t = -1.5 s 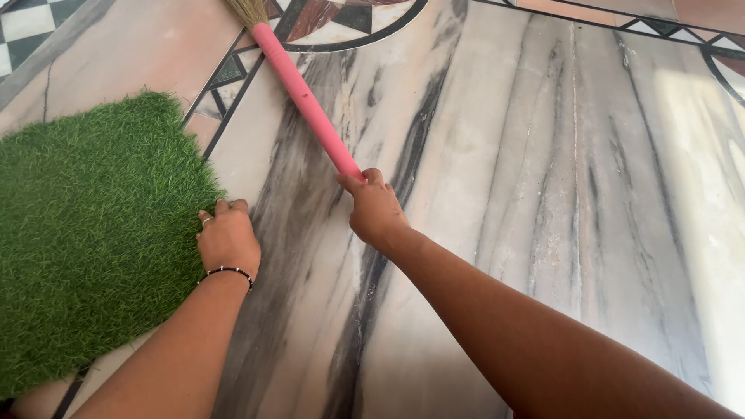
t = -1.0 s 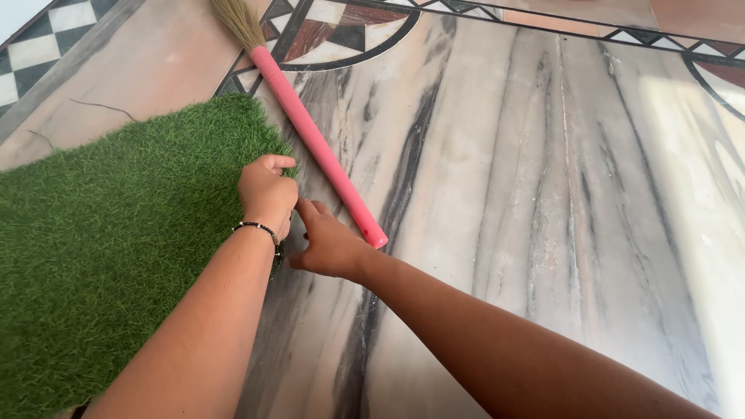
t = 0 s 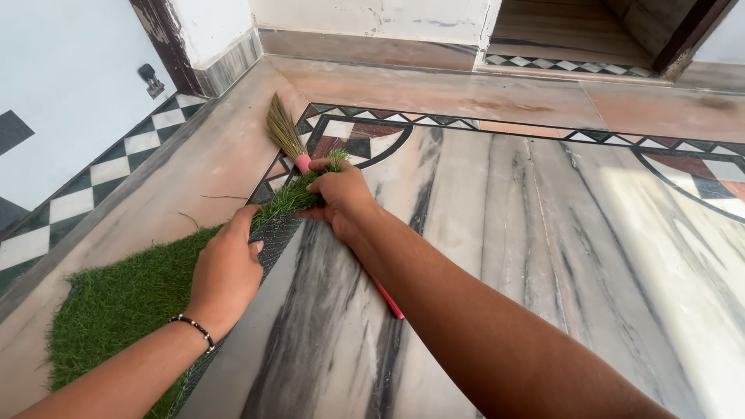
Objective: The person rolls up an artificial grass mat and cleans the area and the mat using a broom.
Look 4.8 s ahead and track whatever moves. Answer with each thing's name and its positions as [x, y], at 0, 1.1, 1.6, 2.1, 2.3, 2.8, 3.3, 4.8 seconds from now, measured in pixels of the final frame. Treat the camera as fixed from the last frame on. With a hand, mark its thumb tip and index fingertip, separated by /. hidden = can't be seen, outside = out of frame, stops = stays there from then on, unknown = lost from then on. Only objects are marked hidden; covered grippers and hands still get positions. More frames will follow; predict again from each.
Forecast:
green artificial grass mat: [175, 285] [146, 229] [263, 281] [271, 240] [276, 221] [276, 206] [288, 216] [294, 218]
left hand: [257, 245]/[255, 210] [236, 118]/[248, 117] [291, 192]/[273, 177] [250, 161]/[263, 152] [225, 114]/[245, 114] [246, 108]/[220, 81] [258, 110]/[255, 102] [248, 135]/[249, 111]
right hand: [313, 183]/[310, 163] [283, 121]/[294, 102] [314, 200]/[321, 186] [290, 180]/[291, 152] [270, 134]/[272, 111] [263, 105]/[270, 97] [268, 115]/[277, 109] [296, 141]/[288, 125]

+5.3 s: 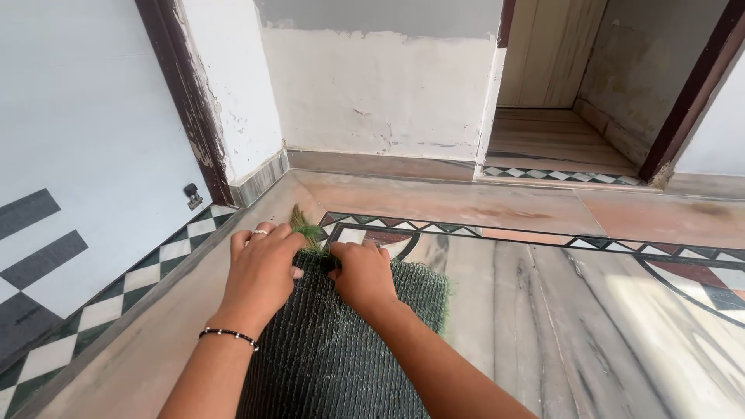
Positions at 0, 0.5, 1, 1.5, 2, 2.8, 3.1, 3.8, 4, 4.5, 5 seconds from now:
green artificial grass mat: [326, 349] [326, 342] [329, 350] [321, 347] [313, 341] [317, 303] [330, 321] [328, 311] [319, 304] [323, 297] [320, 298]
left hand: [293, 273]/[301, 247] [302, 257]/[293, 233] [286, 227]/[283, 230] [276, 234]/[276, 232] [278, 223]/[266, 251] [274, 213]/[258, 201] [285, 245]/[267, 226] [296, 249]/[273, 232] [297, 225]/[274, 208] [312, 231]/[272, 197] [310, 241]/[276, 201]
right hand: [335, 273]/[333, 257] [332, 267]/[328, 245] [320, 273]/[310, 252] [289, 294]/[300, 269] [298, 276]/[294, 250] [304, 211]/[309, 206] [298, 248]/[316, 232] [297, 273]/[313, 223] [292, 244]/[314, 208] [297, 218]/[328, 197] [299, 226]/[323, 198]

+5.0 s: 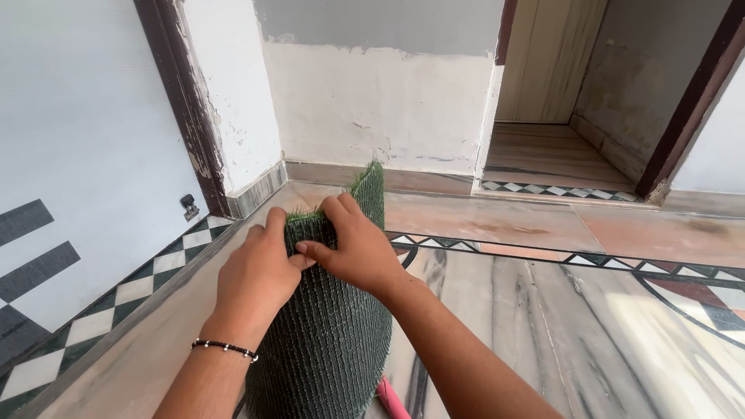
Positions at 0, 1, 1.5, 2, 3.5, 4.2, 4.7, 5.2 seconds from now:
green artificial grass mat: [324, 320] [325, 318] [324, 334] [325, 324] [321, 327] [321, 339] [321, 344] [314, 335]
left hand: [313, 262]/[280, 222] [297, 250]/[295, 221] [286, 271]/[285, 255] [307, 264]/[285, 241] [316, 256]/[321, 226] [324, 273]/[328, 248] [346, 283]/[335, 260] [312, 245]/[323, 238]
right hand: [303, 247]/[327, 219] [308, 261]/[320, 203] [327, 267]/[336, 248] [315, 271]/[336, 236] [350, 257]/[356, 209] [363, 283]/[356, 234] [359, 292]/[348, 241] [339, 272]/[346, 220]

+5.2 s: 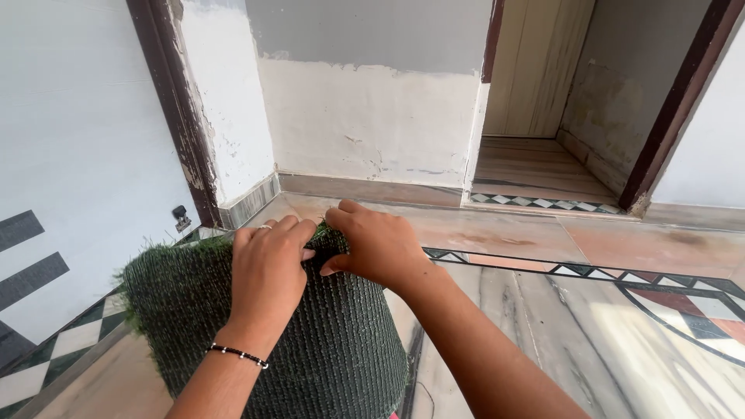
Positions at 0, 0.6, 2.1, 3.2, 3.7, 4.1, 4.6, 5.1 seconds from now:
green artificial grass mat: [303, 338] [340, 337] [339, 334] [348, 329] [342, 335] [332, 312] [323, 301] [324, 301]
left hand: [302, 250]/[313, 243] [293, 279]/[302, 258] [301, 275]/[299, 249] [346, 274]/[339, 236] [341, 300]/[319, 250] [324, 252]/[293, 222] [289, 239]/[259, 228] [283, 242]/[257, 216]
right hand: [328, 277]/[335, 226] [330, 285]/[334, 246] [336, 299]/[329, 249] [336, 262]/[345, 245] [376, 283]/[379, 269] [351, 240]/[365, 200] [330, 243]/[348, 202] [320, 236]/[341, 207]

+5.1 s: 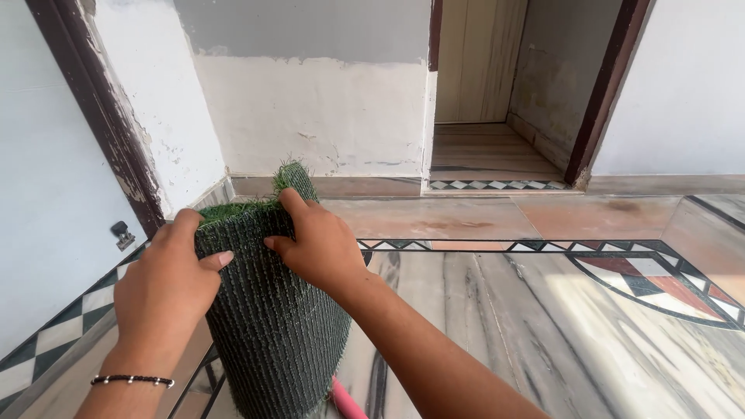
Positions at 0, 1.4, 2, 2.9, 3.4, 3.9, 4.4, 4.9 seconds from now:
green artificial grass mat: [279, 308] [206, 325] [201, 355] [204, 302] [199, 367] [166, 366] [186, 315] [197, 316]
grass broom with pink handle: [342, 396] [342, 396] [342, 396] [342, 396] [342, 396] [342, 396] [342, 396] [300, 330]
left hand: [230, 252]/[198, 228] [115, 248]/[93, 235] [197, 304]/[124, 271] [154, 277]/[127, 267] [161, 349]/[105, 379] [144, 358]/[105, 408] [143, 312]/[155, 315] [166, 306]/[169, 309]
right hand: [269, 242]/[289, 210] [201, 340]/[197, 255] [192, 388]/[211, 309] [301, 395]/[307, 392] [288, 337]/[315, 322] [288, 357]/[292, 344] outside/[323, 403] [338, 402]/[336, 380]

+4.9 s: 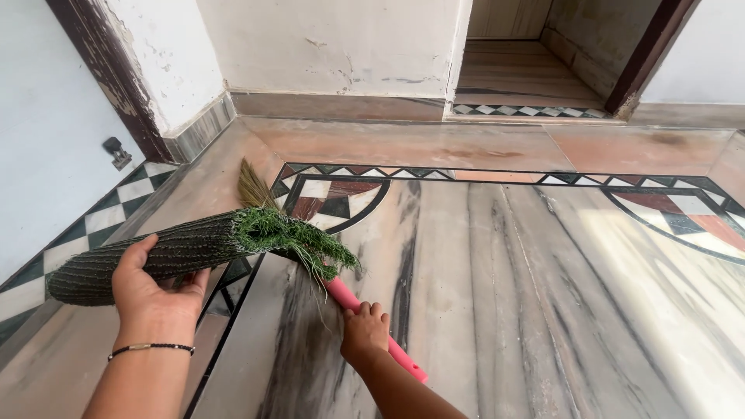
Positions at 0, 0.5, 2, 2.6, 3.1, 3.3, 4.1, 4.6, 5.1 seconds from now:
green artificial grass mat: [192, 250] [217, 249] [214, 278] [234, 300] [279, 314] [282, 309] [249, 273] [235, 287] [225, 350]
grass broom with pink handle: [332, 283] [321, 273] outside outside [323, 410] outside outside [331, 406] outside
left hand: [151, 237]/[158, 241] [179, 238]/[188, 241] [177, 259]/[188, 255] [243, 269]/[243, 258] [269, 294]/[271, 275] [274, 292]/[276, 276] [255, 275]/[254, 253] [236, 288]/[240, 263] [225, 358]/[233, 325]
right hand: [354, 340]/[351, 318] [358, 349]/[349, 338] outside outside outside outside outside outside outside

